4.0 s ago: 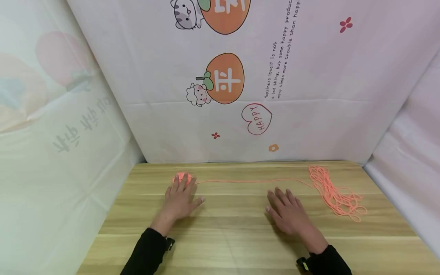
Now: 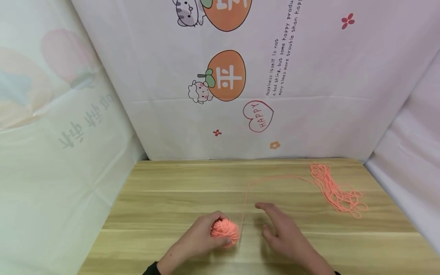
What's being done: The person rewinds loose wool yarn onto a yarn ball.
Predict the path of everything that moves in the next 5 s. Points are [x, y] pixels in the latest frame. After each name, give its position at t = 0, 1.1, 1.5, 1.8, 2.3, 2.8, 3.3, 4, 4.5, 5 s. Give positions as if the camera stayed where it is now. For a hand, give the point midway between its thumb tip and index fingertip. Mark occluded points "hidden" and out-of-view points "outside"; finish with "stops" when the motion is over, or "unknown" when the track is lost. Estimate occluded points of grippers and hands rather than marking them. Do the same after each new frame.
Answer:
coral yarn ball: [225, 233] [227, 222] [226, 220] [224, 219] [224, 215] [231, 218] [239, 236] [236, 252] [232, 239] [229, 223]
left hand: [235, 234] [235, 221] [232, 218] [230, 217] [229, 214] [233, 215] [241, 230] [239, 244] [233, 232] [230, 221]
right hand: [263, 216] [242, 229] [244, 229] [243, 230] [243, 230] [239, 230] [240, 238] [242, 223] [245, 222] [244, 229]

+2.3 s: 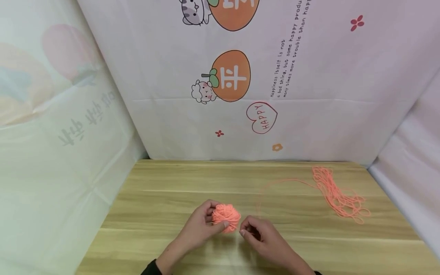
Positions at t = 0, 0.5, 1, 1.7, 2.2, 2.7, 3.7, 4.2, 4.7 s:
coral yarn ball: [226, 218] [233, 221] [241, 240] [237, 256] [233, 242] [231, 226] [238, 227] [239, 238] [239, 252]
left hand: [231, 216] [235, 218] [243, 234] [240, 247] [235, 235] [232, 224] [236, 221] [239, 230] [242, 243]

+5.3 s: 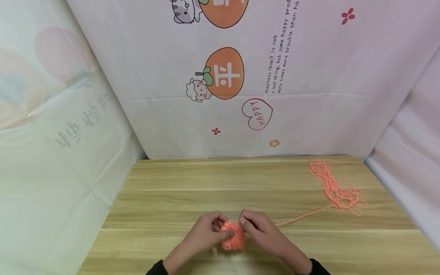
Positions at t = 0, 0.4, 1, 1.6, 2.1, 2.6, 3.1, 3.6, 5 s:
coral yarn ball: [233, 236] [228, 222] [224, 204] [232, 208] [237, 230] [233, 243] [231, 236] [227, 215] [236, 230]
loose coral yarn bundle: [335, 189] [336, 188] [334, 190] [333, 189] [332, 189] [331, 187] [331, 188] [331, 188] [323, 187]
left hand: [235, 229] [230, 216] [222, 199] [231, 202] [237, 222] [235, 232] [234, 227] [227, 210] [235, 221]
right hand: [246, 226] [244, 228] [241, 236] [238, 232] [236, 226] [242, 217] [243, 220] [243, 230] [232, 227]

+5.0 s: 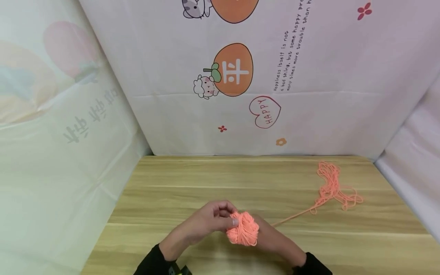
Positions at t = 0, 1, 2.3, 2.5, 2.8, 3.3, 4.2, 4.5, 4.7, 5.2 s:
coral yarn ball: [243, 229] [241, 234] [233, 197] [235, 195] [242, 203] [249, 230] [243, 240] [240, 233] [238, 224] [229, 207]
loose coral yarn bundle: [333, 189] [328, 188] [322, 193] stops
left hand: [242, 220] [242, 228] [231, 192] [234, 191] [240, 198] [247, 221] [243, 232] [242, 225] [238, 219] [228, 202]
right hand: [238, 226] [250, 213] [249, 238] [247, 238] [243, 230] [243, 219] [252, 201] [254, 201] [255, 206] [253, 222]

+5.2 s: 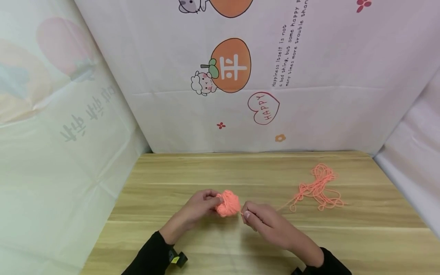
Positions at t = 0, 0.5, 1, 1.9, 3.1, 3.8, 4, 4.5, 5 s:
coral yarn ball: [228, 204] [228, 191] [239, 206] [244, 241] [232, 211] [235, 199] [236, 199] [240, 200] [238, 207]
left hand: [227, 199] [225, 188] [238, 198] [244, 231] [231, 207] [232, 195] [233, 196] [237, 197] [240, 206]
right hand: [251, 219] [247, 233] [240, 224] [247, 206] [253, 215] [253, 223] [249, 208] [243, 201] [241, 208]

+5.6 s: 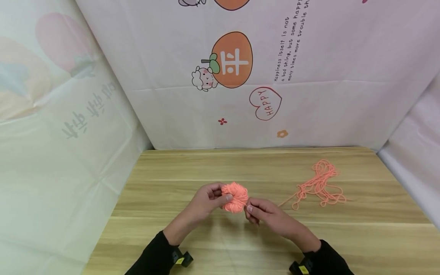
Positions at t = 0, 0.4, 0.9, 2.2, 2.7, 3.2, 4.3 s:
coral yarn ball: [234, 198] [242, 214] [242, 229] [233, 193] [241, 204] [242, 219] [237, 214]
loose coral yarn bundle: [320, 184] [321, 184] [321, 184] [310, 194] [306, 197] [304, 198] [294, 202]
left hand: [236, 196] [244, 212] [244, 227] [234, 191] [241, 202] [243, 215] [240, 212]
right hand: [253, 213] [247, 212] [250, 205] [245, 218] [243, 214] [246, 210] [251, 209]

